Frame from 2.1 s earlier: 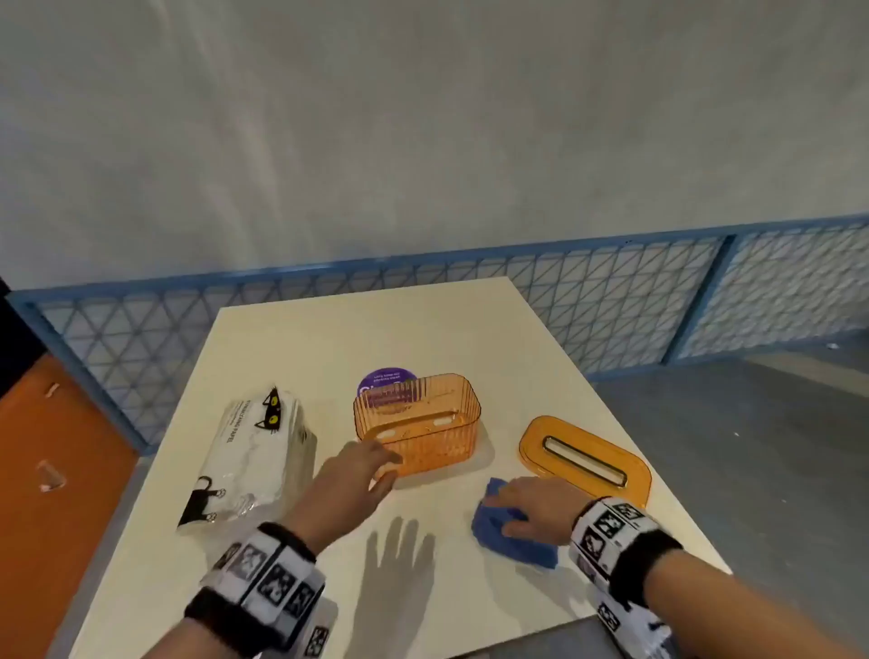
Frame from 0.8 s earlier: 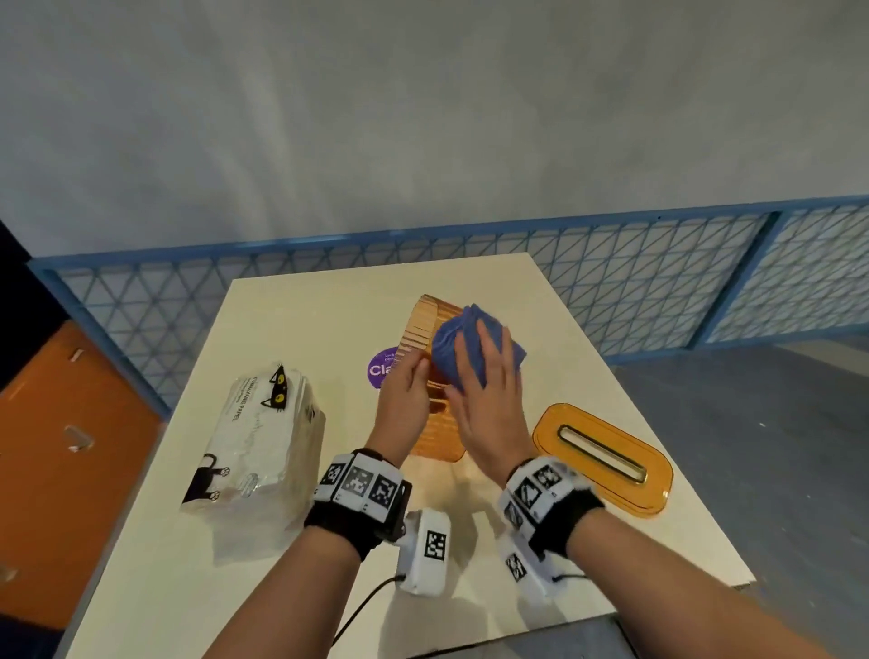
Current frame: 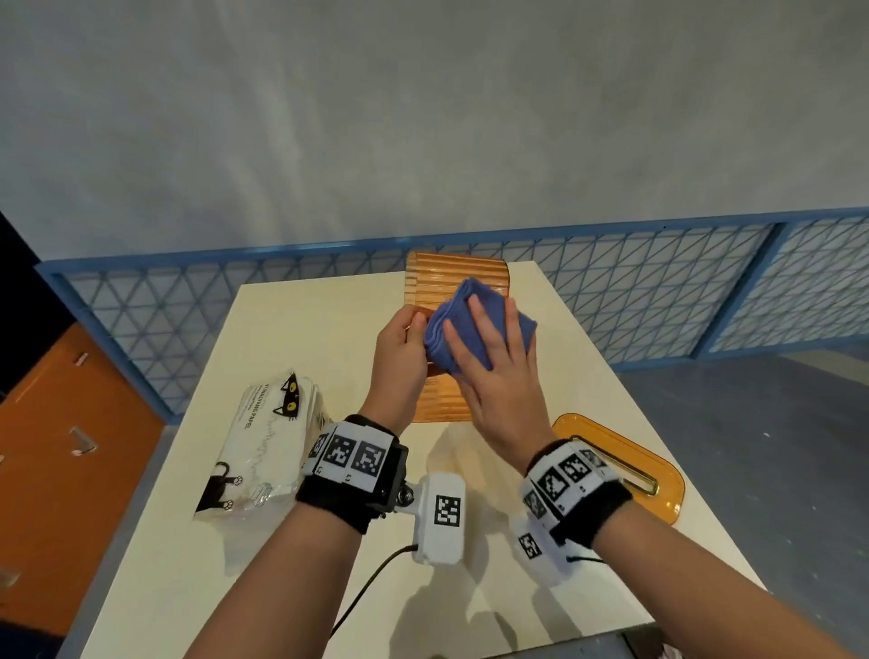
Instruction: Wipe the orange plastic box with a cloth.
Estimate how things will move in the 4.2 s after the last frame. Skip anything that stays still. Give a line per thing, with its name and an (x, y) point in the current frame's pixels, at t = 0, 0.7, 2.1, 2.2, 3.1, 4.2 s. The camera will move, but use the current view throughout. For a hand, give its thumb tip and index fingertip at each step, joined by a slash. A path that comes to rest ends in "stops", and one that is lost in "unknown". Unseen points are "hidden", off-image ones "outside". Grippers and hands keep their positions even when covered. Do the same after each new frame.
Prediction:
orange ribbed plastic box: (445, 333) (450, 371) (410, 372) (427, 392) (411, 404) (409, 411)
blue cloth: (475, 323) (469, 299) (439, 317) (433, 333) (412, 360) (416, 345)
left hand: (418, 313)/(441, 327) (431, 365)/(445, 345) (447, 380)/(451, 346) (418, 355)/(439, 343) (376, 364)/(425, 367) (408, 387)/(416, 359)
right hand: (456, 369)/(451, 319) (478, 293)/(463, 268) (443, 304)/(420, 296) (435, 323)/(415, 308) (417, 374)/(388, 341) (428, 371)/(398, 340)

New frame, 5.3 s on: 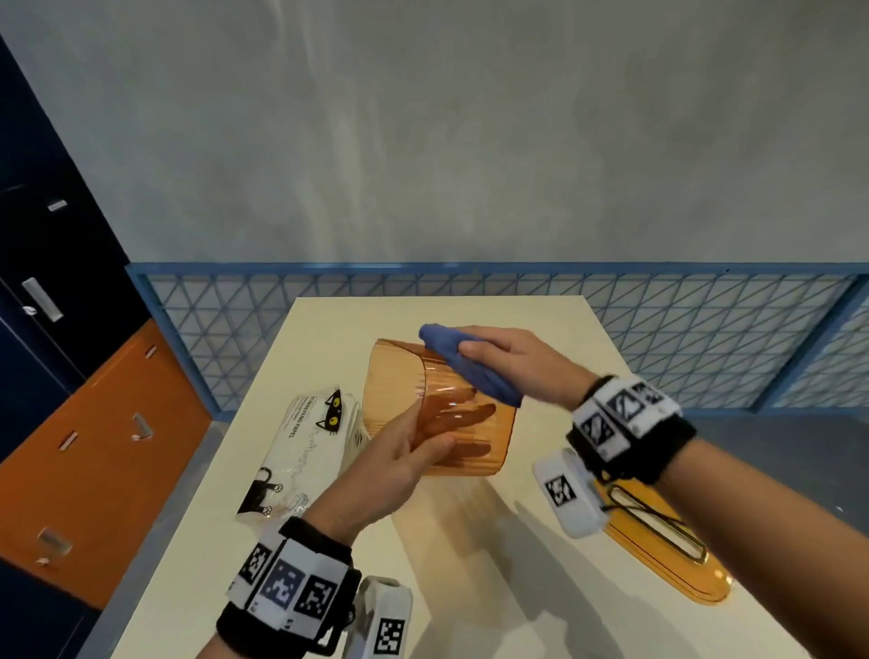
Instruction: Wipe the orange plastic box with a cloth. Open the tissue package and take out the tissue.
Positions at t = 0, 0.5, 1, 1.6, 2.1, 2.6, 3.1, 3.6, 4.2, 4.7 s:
orange ribbed plastic box: (439, 408) (453, 418) (441, 449) (480, 447) (489, 450) (456, 452) stops
blue cloth: (467, 361) (516, 386) (545, 531) (582, 570) (540, 532) stops
plastic tissue package with cat print: (301, 459) (301, 459) (301, 459) (301, 459) (301, 459) (306, 462) (283, 465) (275, 470) (279, 474) (280, 480)
left hand: (452, 429)/(471, 393) (459, 451)/(481, 434) (507, 448)/(502, 434) (550, 443)/(534, 431) (432, 395)/(422, 371) (299, 512)/(298, 459) (231, 453)/(257, 442) (203, 488)/(223, 477) (212, 531)/(215, 529) (189, 502)/(206, 511)
right hand: (457, 344)/(438, 333) (504, 371)/(488, 362) (542, 516)/(535, 500) (563, 569)/(552, 542) (524, 452)/(507, 445) (356, 461)/(356, 474) (345, 442)/(346, 467) (346, 446)/(347, 472) (368, 470)/(362, 485) (385, 432)/(384, 451)

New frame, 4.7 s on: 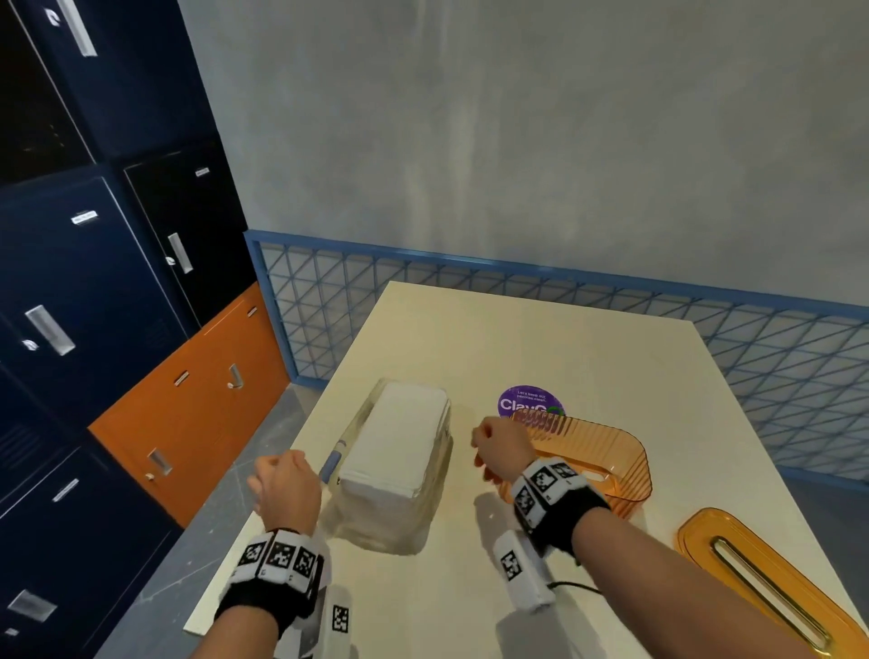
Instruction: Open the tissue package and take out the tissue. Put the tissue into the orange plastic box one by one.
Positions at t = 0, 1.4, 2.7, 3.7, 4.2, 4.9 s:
white folded tissue: hidden (419, 419) (396, 396) (406, 384) (564, 447) (570, 474)
left hand: (292, 457)/(303, 469) (402, 432)/(403, 432) (361, 391)/(352, 373) (365, 393)/(359, 381) (504, 437)/(497, 434) (506, 470)/(505, 449)
right hand: (480, 430)/(477, 449) (616, 470)/(617, 461) (448, 379)/(442, 355) (457, 385)/(456, 368) (601, 442)/(617, 454) (592, 460)/(590, 455)

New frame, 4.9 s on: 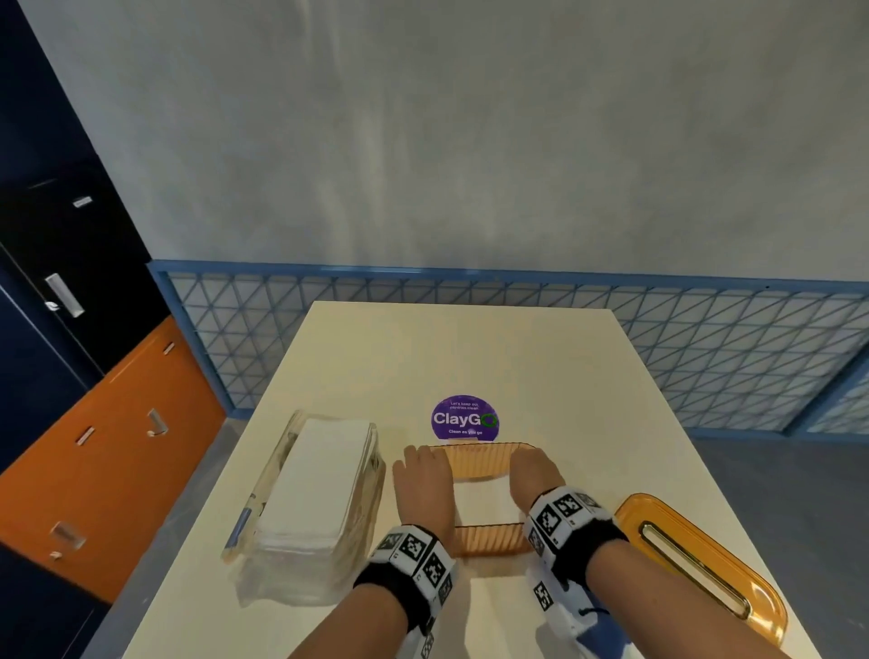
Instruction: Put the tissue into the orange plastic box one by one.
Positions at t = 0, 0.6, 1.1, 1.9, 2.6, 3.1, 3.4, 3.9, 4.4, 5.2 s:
white folded tissue: (482, 500) (491, 504) (466, 516) (466, 516) (466, 516) (466, 516) (466, 516) hidden hidden hidden
white folded tissue: hidden hidden hidden (319, 452) (436, 417) (469, 413) (472, 438) (480, 490) (476, 499) (468, 502)
left hand: (435, 493)/(433, 471) (447, 469)/(452, 460) (362, 467)/(333, 455) (332, 473)/(331, 454) (407, 471)/(428, 440) (396, 430)/(412, 441) (407, 452)/(399, 426) (423, 475)/(427, 450) (440, 489)/(436, 486) (362, 466)/(337, 456)
right hand: (520, 468)/(519, 462) (530, 460)/(517, 454) (545, 478)/(540, 467) (544, 480)/(538, 473) (446, 383)/(437, 403) (505, 386)/(491, 379) (522, 427)/(519, 421) (525, 468)/(528, 460) (506, 488)/(507, 484) (540, 477)/(539, 460)

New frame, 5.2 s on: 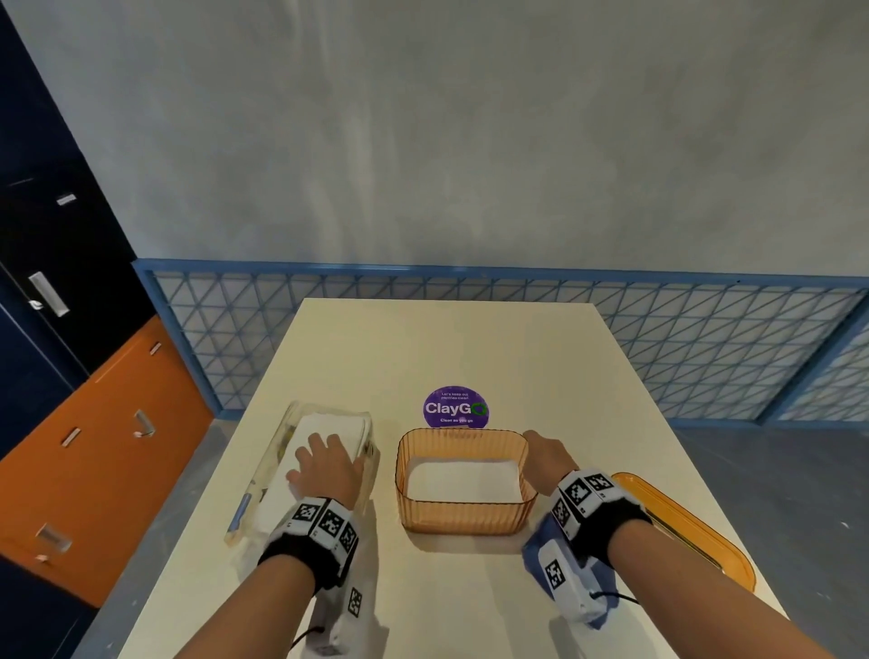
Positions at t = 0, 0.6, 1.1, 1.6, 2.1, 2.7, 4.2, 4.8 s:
white folded tissue: hidden hidden (316, 441) (344, 406) (451, 403) (411, 397) (464, 461) (467, 480)
left hand: (359, 452)/(334, 443) (353, 444)/(332, 439) (332, 467)/(330, 444) (327, 402)/(329, 404) (405, 427)/(381, 388) (365, 391)/(367, 377) (400, 447)/(405, 438) (433, 467)/(430, 462)
right hand: (529, 457)/(527, 443) (530, 457)/(527, 443) (531, 458)/(524, 442) (462, 398)/(458, 418) (462, 383)/(449, 370) (455, 387)/(478, 341) (507, 459)/(507, 465) (498, 458)/(495, 454)

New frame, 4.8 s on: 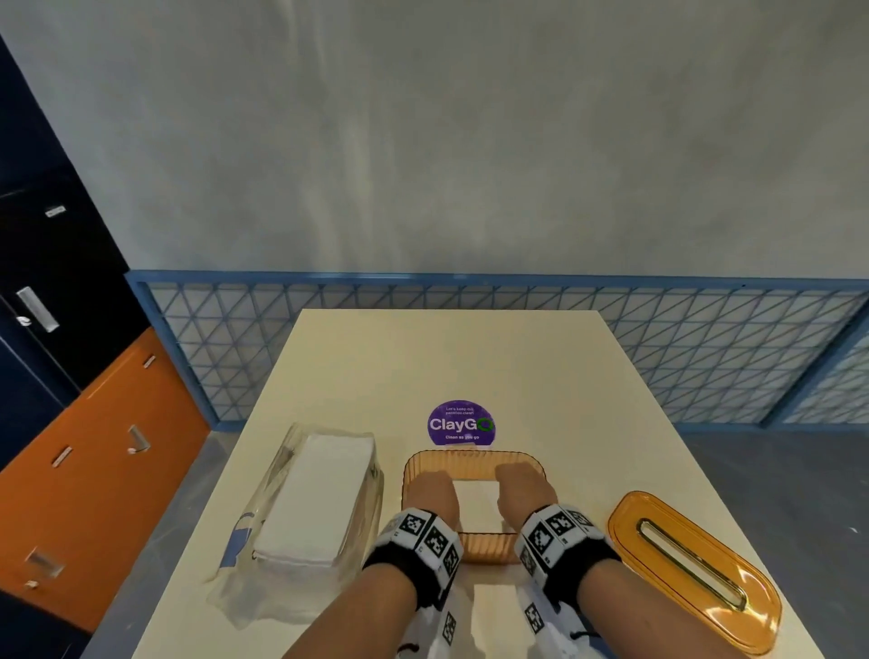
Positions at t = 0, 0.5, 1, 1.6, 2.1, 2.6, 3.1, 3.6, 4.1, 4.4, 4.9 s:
white folded tissue: hidden hidden hidden (319, 459) (324, 455) (457, 438) (467, 437) (479, 495) (476, 503) (473, 513) (471, 513)
left hand: (441, 491)/(437, 485) (386, 446)/(390, 437) (353, 475)/(335, 471) (351, 472)/(334, 463) (325, 470)/(327, 455) (445, 489)/(457, 447) (405, 438)/(420, 440) (419, 488)/(412, 436) (425, 479)/(431, 436) (446, 512)/(452, 481) (459, 532)/(454, 507)
right hand: (509, 481)/(505, 475) (535, 452)/(525, 439) (536, 477)/(531, 461) (537, 476)/(534, 459) (534, 467)/(530, 449) (464, 414)/(455, 414) (500, 408)/(488, 404) (519, 465)/(524, 469) (517, 476)/(525, 458) (487, 493)/(479, 479) (495, 524)/(482, 503)

